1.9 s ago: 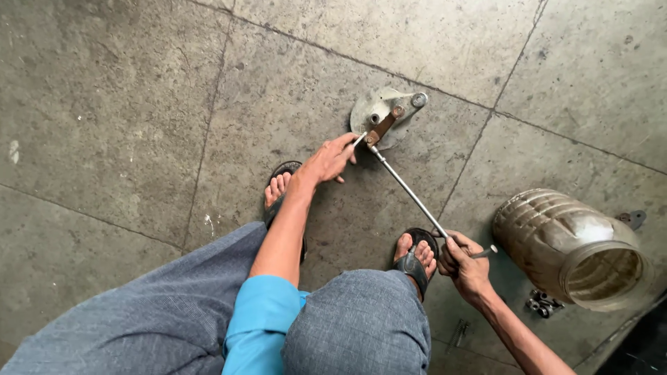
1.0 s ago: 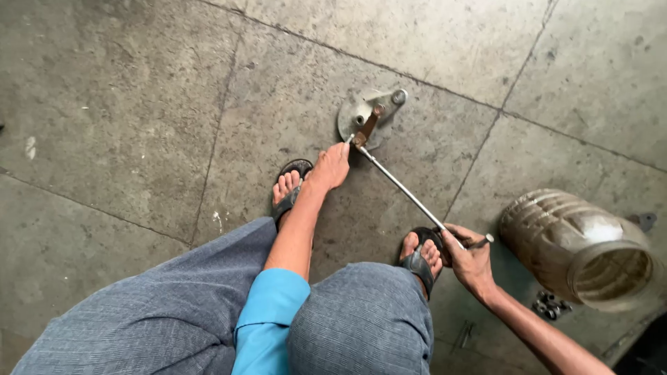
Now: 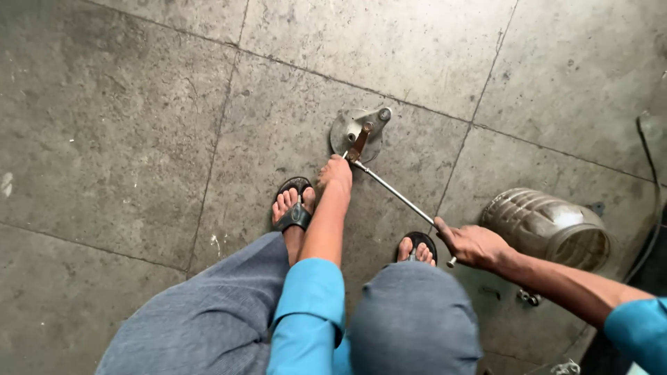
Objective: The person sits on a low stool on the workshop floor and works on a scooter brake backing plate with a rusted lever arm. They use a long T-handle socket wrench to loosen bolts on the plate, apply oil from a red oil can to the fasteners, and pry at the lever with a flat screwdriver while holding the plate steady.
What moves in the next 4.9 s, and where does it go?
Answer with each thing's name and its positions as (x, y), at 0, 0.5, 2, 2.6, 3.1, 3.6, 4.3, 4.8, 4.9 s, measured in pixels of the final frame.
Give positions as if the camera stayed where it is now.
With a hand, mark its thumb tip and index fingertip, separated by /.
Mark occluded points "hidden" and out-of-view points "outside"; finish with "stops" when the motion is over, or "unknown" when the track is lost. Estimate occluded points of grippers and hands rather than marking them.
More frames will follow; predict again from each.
grey brake backing plate with rusty lever: (357, 133) (354, 163) (361, 141) (365, 141) (368, 135) (359, 132) (367, 143) (365, 155) (363, 153)
long T-handle socket wrench: (401, 199) (398, 223) (407, 204) (410, 205) (427, 194) (433, 186) (438, 194) (420, 214) (416, 213)
flat steel spanner: (344, 156) hidden hidden hidden hidden hidden hidden (352, 191) (345, 189)
left hand: (339, 164)/(336, 162) (346, 166)/(343, 164) (342, 156)/(336, 167) (349, 165)/(344, 170) (357, 154)/(346, 162) (349, 155)/(339, 167) (355, 162)/(355, 185) (362, 176)/(352, 191) (355, 180)/(353, 184)
right hand: (451, 243)/(440, 219) (449, 263)/(432, 236) (442, 228)/(430, 230) (444, 241)/(434, 237) (472, 211)/(477, 219) (482, 192)/(491, 206) (489, 203)/(500, 208) (465, 230)/(460, 235) (464, 228)/(459, 235)

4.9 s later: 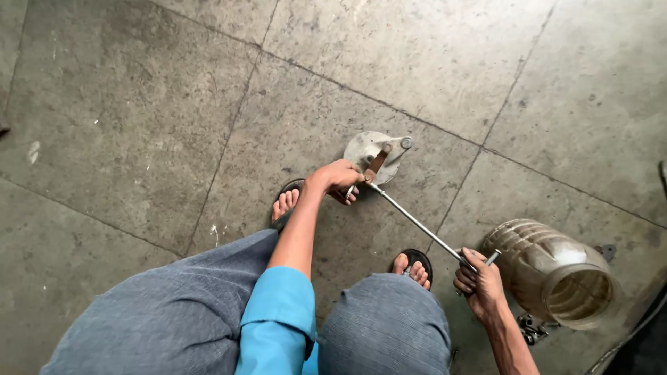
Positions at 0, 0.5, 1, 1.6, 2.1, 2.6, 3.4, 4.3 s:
grey brake backing plate with rusty lever: (374, 156) (378, 148) (382, 145) (391, 142) (388, 140) (384, 143) (377, 136) (385, 138)
long T-handle socket wrench: (419, 226) (429, 221) (426, 217) (436, 213) (442, 212) (440, 212) (445, 222) (445, 222)
flat steel spanner: (350, 191) (347, 163) hidden hidden (363, 139) hidden hidden (378, 166)
left hand: (362, 183)/(359, 186) (373, 186)/(367, 165) (361, 147)/(356, 162) (361, 137)/(355, 153) (369, 142)/(374, 156) (373, 175)/(369, 172) (372, 168)/(373, 182) (392, 188)/(389, 190)
right hand: (468, 251)/(461, 256) (476, 241)/(467, 245) (468, 235)/(475, 241) (480, 226)/(490, 244) (503, 221)/(493, 234) (506, 226)/(488, 236) (361, 135)/(406, 92) (400, 113)/(414, 103)

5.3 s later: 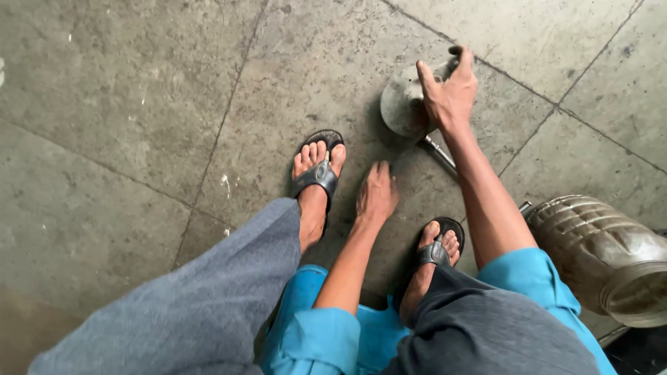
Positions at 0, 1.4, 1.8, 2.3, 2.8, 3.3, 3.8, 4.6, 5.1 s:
grey brake backing plate with rusty lever: (416, 99) (432, 98) (423, 99) (417, 100) (413, 101) (421, 101) stops
flat steel spanner: hidden (428, 174) (428, 174) (428, 174) (428, 174) (360, 197) (409, 149) (406, 143) (405, 140)
left hand: (395, 174)/(385, 167) (409, 137)/(412, 112) (403, 126)/(394, 129) (408, 122)/(402, 135) (407, 121)/(402, 137) (395, 187)/(399, 171) (408, 148)/(405, 136) (410, 143)/(409, 123) (403, 142)/(401, 124)
right hand: (423, 63)/(453, 47) (438, 135)/(436, 131) (424, 139)/(423, 137) (431, 126)/(422, 137) (430, 125)/(426, 139) (428, 116)/(440, 123) (428, 122)/(432, 122) (427, 123)/(430, 123) (414, 122)/(422, 129)

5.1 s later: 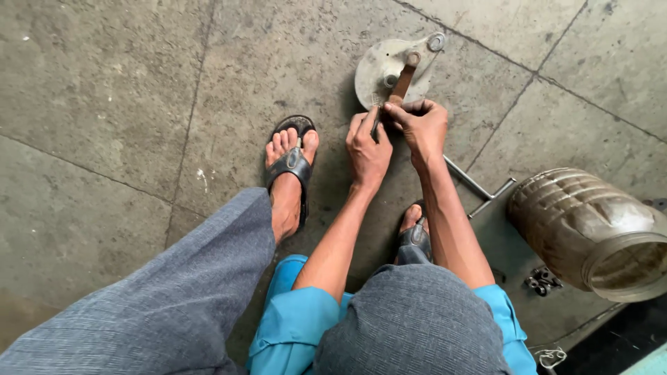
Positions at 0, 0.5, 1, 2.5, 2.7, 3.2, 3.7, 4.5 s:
grey brake backing plate with rusty lever: (394, 76) (390, 81) (452, 104) stops
flat steel spanner: (376, 121) (369, 124) (350, 230) stops
left hand: (380, 125)/(376, 106) (376, 125)/(373, 113) (372, 151)/(364, 132) unknown
right hand: (390, 105)/(399, 111) (392, 112)/(396, 115) (425, 139)/(426, 126) unknown

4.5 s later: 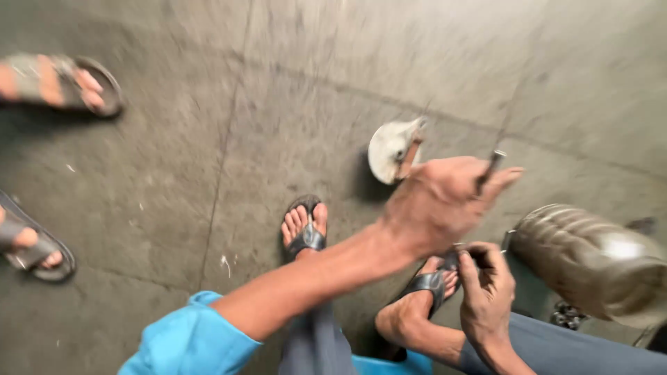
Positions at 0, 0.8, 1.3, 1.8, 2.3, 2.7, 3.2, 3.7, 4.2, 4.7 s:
red oil can with long spout: hidden (427, 265) (419, 262) (416, 261) (413, 259) (411, 258) (412, 254) stops
left hand: (514, 181)/(487, 190) (428, 193)/(423, 197) (421, 198)/(418, 204) (420, 197)/(416, 204) (418, 199)/(415, 204) stops
right hand: (464, 258)/(465, 255) (479, 303)/(458, 310) (463, 298)/(444, 308) (457, 297)/(438, 304) (447, 294)/(430, 304) (444, 293)/(425, 301) (442, 288)/(424, 300) (438, 288)/(422, 300) (434, 286)/(418, 300) (429, 287)/(415, 300)

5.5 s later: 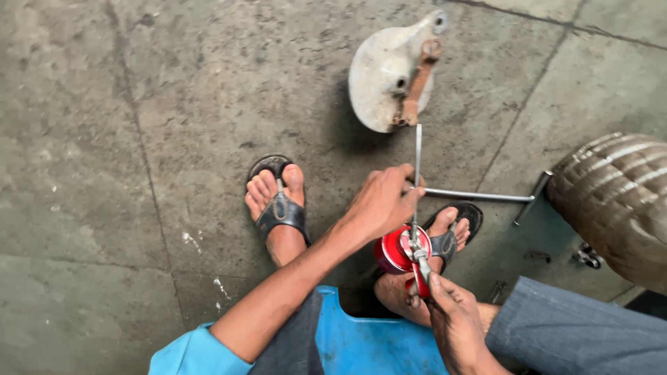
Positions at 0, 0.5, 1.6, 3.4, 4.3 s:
long T-handle socket wrench: (471, 195) (471, 195) (471, 195) (471, 195) (471, 162)
flat steel spanner: hidden hidden hidden (393, 201) (395, 161)
left hand: (422, 191)/(419, 185) (411, 188)/(409, 188) (413, 189)/(409, 188) (374, 211)/(378, 194) (399, 185)/(393, 136)

